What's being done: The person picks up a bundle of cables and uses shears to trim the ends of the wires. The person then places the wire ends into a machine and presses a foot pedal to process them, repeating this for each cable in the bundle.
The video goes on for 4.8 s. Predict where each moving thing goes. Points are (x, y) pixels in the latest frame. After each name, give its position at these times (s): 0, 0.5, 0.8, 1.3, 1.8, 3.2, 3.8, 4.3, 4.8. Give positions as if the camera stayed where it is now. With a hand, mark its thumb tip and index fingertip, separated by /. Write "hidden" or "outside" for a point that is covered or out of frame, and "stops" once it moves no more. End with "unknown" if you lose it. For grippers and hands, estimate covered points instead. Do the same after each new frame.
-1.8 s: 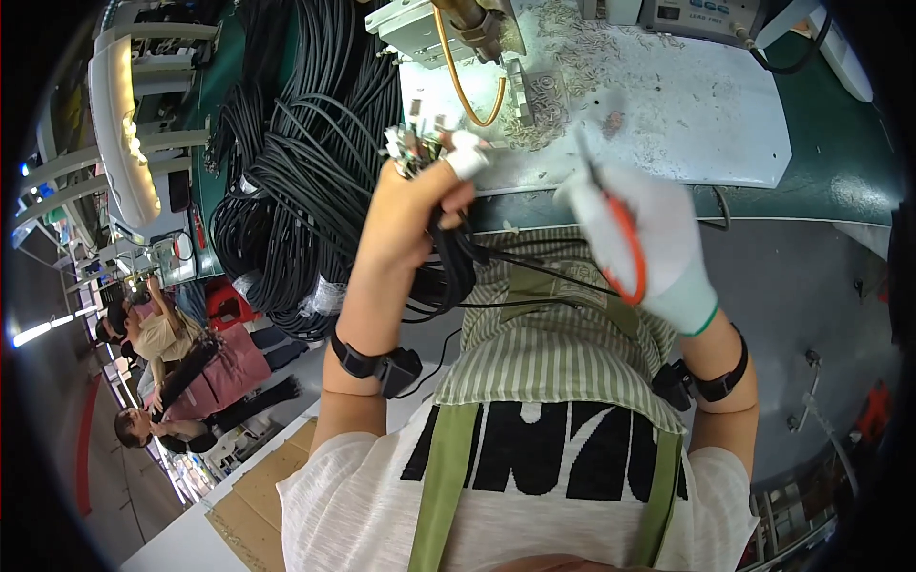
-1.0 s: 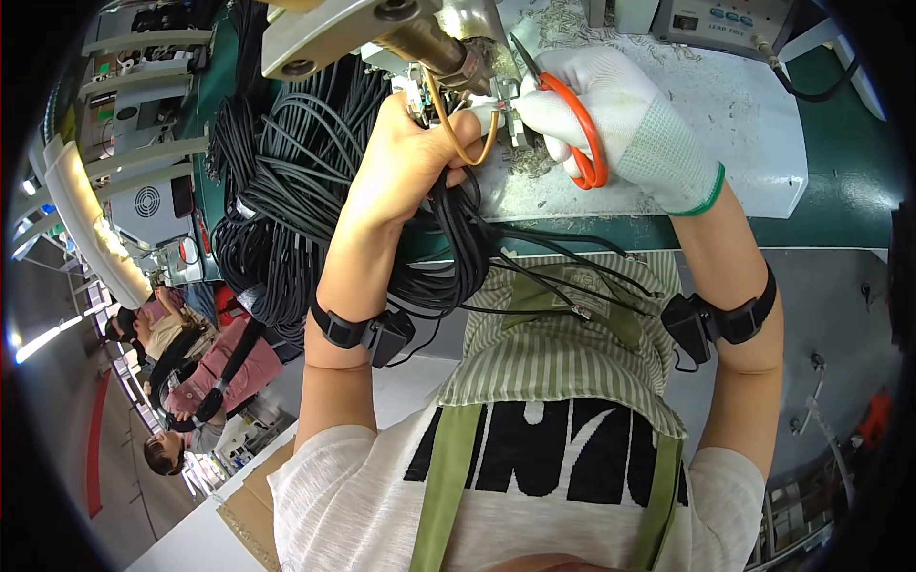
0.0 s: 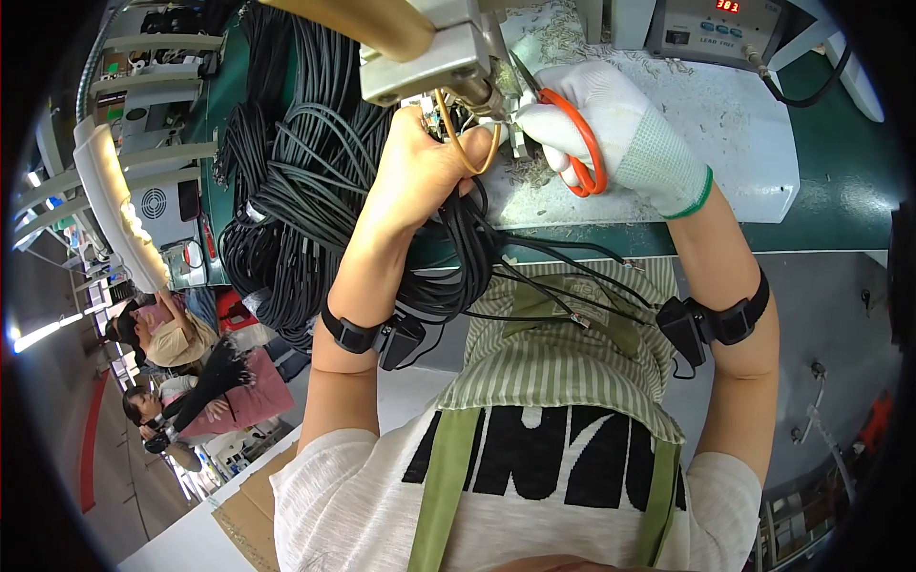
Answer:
orange-handled shears: (564, 120) (683, 287) (636, 287) (594, 290) (593, 321) (586, 335) (655, 240) (568, 153) (540, 147)
bundle of black cables with metal connectors: (447, 120) (447, 204) (564, 274) (486, 284) (466, 263) (466, 272) (464, 172) (421, 144) (418, 143)
left hand: (497, 125)/(491, 132) (466, 197)/(477, 192) (570, 306)/(557, 276) (523, 306)/(516, 277) (525, 285)/(518, 256) (524, 295)/(524, 258) (497, 183)/(493, 175) (472, 155)/(471, 152) (469, 157)/(456, 161)
right hand: (519, 118)/(539, 138) (560, 149)/(586, 179) (611, 243)/(605, 229) (570, 269)/(572, 264) (595, 284)/(599, 261) (555, 328)/(562, 298) (628, 196)/(617, 202) (527, 137)/(546, 165) (496, 142)/(516, 163)

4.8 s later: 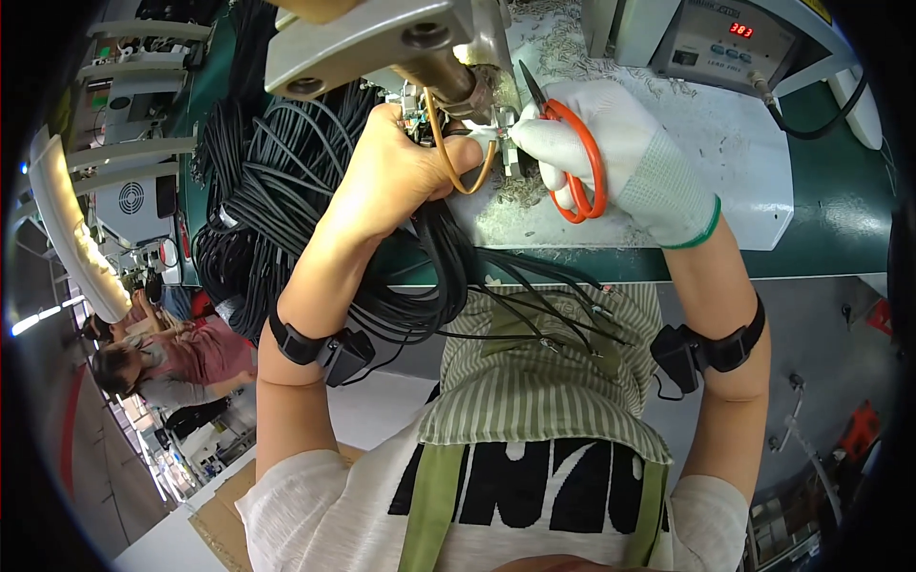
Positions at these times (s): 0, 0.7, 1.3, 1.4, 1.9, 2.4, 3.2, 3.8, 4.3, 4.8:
orange-handled shears: (564, 140) (561, 127) (670, 267) (679, 277) (633, 317) (576, 336) (581, 334) (596, 341) (593, 338) (590, 324)
bundle of black cables with metal connectors: (426, 126) (425, 126) (389, 216) (412, 233) (503, 304) (438, 259) (466, 297) (488, 310) (484, 293) (454, 243)
left hand: (483, 145)/(467, 150) (475, 137)/(472, 120) (440, 193)/(455, 192) (440, 202)/(457, 196) (528, 308)/(526, 272) (505, 281)/(507, 252) (523, 297)/(516, 256) (539, 306)/(534, 256) (545, 298)/(529, 262) (525, 267)/(508, 256)
right hand: (518, 129)/(534, 156) (521, 126)/(533, 141) (639, 241)/(642, 257) (655, 251)/(659, 264) (617, 275)/(632, 262) (562, 292)/(571, 253) (545, 328)/(557, 306) (581, 318)/(589, 297) (574, 322)/(580, 300) (545, 311)/(545, 300)

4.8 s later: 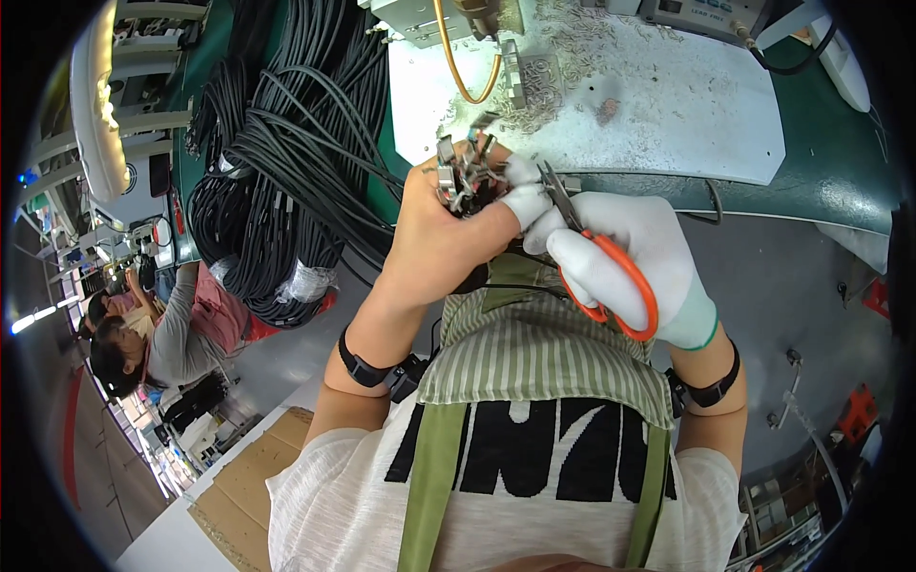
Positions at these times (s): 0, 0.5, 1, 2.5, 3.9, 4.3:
orange-handled shears: (598, 253) (587, 104) (570, 70) (550, 215) (531, 248) (554, 210)
bundle of black cables with metal connectors: (467, 174) (426, 75) (439, 60) (465, 186) (393, 204) (511, 254)
left hand: (535, 196)/(518, 186) (482, 77)/(477, 84) (498, 77)/(481, 82) (518, 200)/(495, 154) (412, 243)/(437, 210) (558, 283)/(558, 243)
right hand: (556, 239)/(554, 233) (550, 82)/(567, 101) (526, 54)/(547, 88) (530, 188)/(550, 161) (524, 246)/(538, 223) (572, 170)/(585, 148)

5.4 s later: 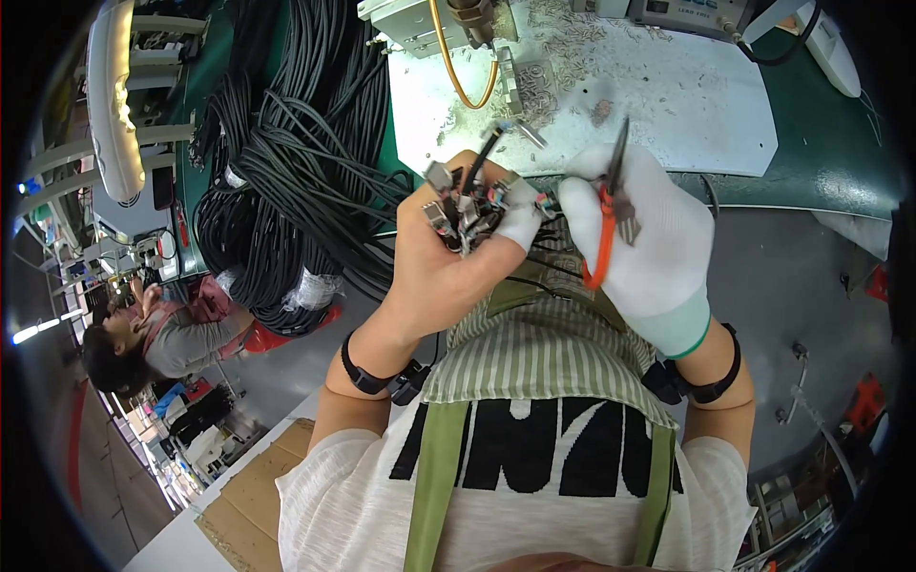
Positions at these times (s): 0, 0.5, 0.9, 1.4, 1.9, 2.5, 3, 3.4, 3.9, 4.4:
orange-handled shears: (607, 212) (584, 269) (575, 266) (587, 265) (615, 183) (572, 96) (554, 84) (554, 84) (549, 81) (542, 76)
bundle of black cables with metal connectors: (469, 206) (485, 228) (461, 198) (461, 189) (509, 222) (407, 83) (420, 74) (425, 70) (427, 79) (415, 71)
left hand: (532, 232)/(518, 203) (534, 221)/(516, 182) (528, 215)/(511, 183) (529, 214)/(513, 205) (551, 245)/(544, 221) (453, 97)/(455, 100) (481, 95)/(469, 100) (488, 88)/(472, 91) (479, 90)/(476, 88) (468, 81)/(467, 93)
right hand: (577, 189)/(586, 183) (555, 259)/(562, 240) (556, 244)/(562, 229) (554, 254)/(566, 255) (570, 169)/(567, 151) (529, 75)/(554, 114) (509, 75)/(544, 118) (513, 69)/(540, 105) (508, 71)/(539, 108) (498, 61)/(526, 98)

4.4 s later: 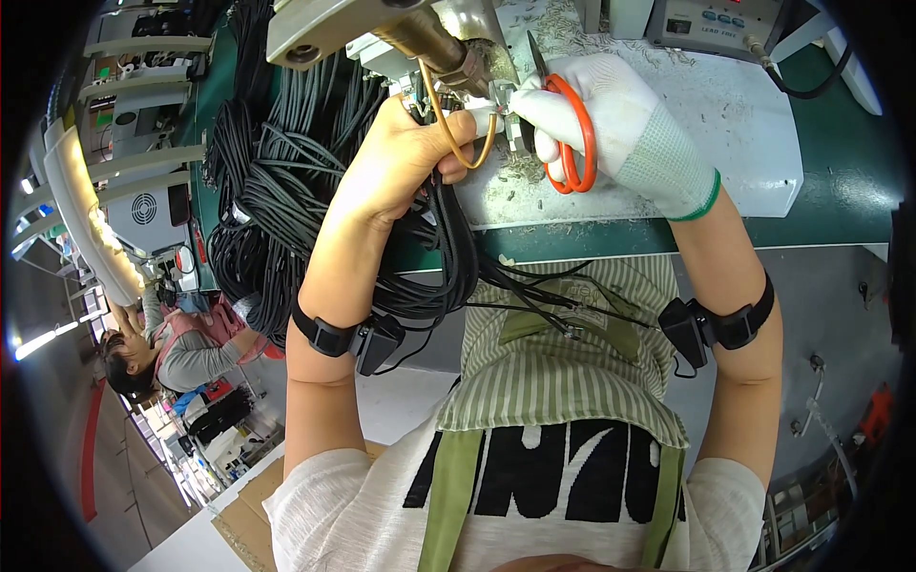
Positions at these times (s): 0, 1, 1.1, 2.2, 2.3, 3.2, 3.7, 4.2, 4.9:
orange-handled shears: (563, 114) (566, 125) (564, 125) (639, 266) (625, 273) (602, 294) (599, 323) (588, 307) (570, 119)
bundle of black cables with metal connectors: (429, 106) (433, 122) (432, 123) (496, 256) (514, 271) (465, 248) (499, 307) (466, 240) (429, 108)
left hand: (485, 117)/(484, 128) (484, 135)/(482, 148) (487, 125)/(483, 141) (546, 284)/(541, 244) (549, 281)/(539, 237) (534, 266)/(532, 232) (543, 285)/(537, 255) (532, 258)/(519, 241) (483, 118)/(468, 136)
right hand: (516, 100)/(546, 137) (523, 145)/(544, 149) (523, 125)/(541, 146) (591, 253)/(589, 253) (590, 250)/(587, 259) (599, 251)/(609, 225) (566, 313)/(577, 299) (555, 297)/(554, 292) (524, 108)/(548, 135)

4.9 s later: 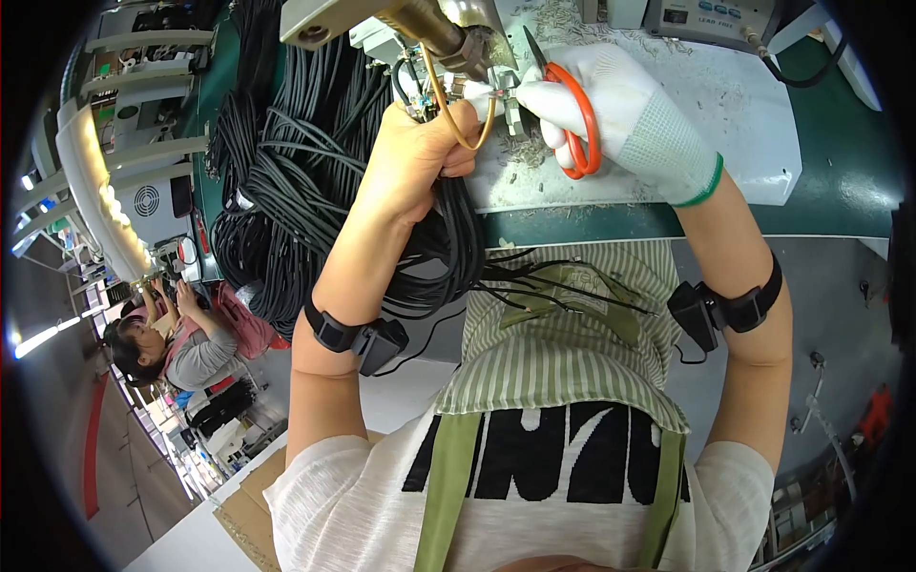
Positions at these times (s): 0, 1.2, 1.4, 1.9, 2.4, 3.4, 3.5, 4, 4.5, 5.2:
orange-handled shears: (564, 103) (564, 104) (653, 173) (608, 252) (615, 265) (599, 290) (590, 290) (590, 264) (555, 115) (553, 116)
bundle of black cables with metal connectors: (426, 94) (429, 105) (364, 161) (489, 248) (505, 256) (494, 237) (494, 233) (455, 200) (416, 114) (426, 134)
left hand: (479, 104)/(465, 121) (479, 111)/(470, 132) (418, 150)/(430, 153) (526, 274)/(530, 243) (546, 261)/(540, 225) (544, 242)/(526, 221) (543, 240)/(524, 217) (510, 210)/(506, 198) (471, 118)/(467, 112) (487, 128)/(476, 121)
right hand: (519, 93)/(543, 119) (522, 105)/(546, 125) (614, 156)/(619, 164) (566, 240)/(582, 224) (585, 251)/(593, 231) (575, 279)/(580, 266) (579, 263)/(587, 248) (559, 244)/(558, 244) (514, 100)/(541, 136) (504, 116)/(535, 136)

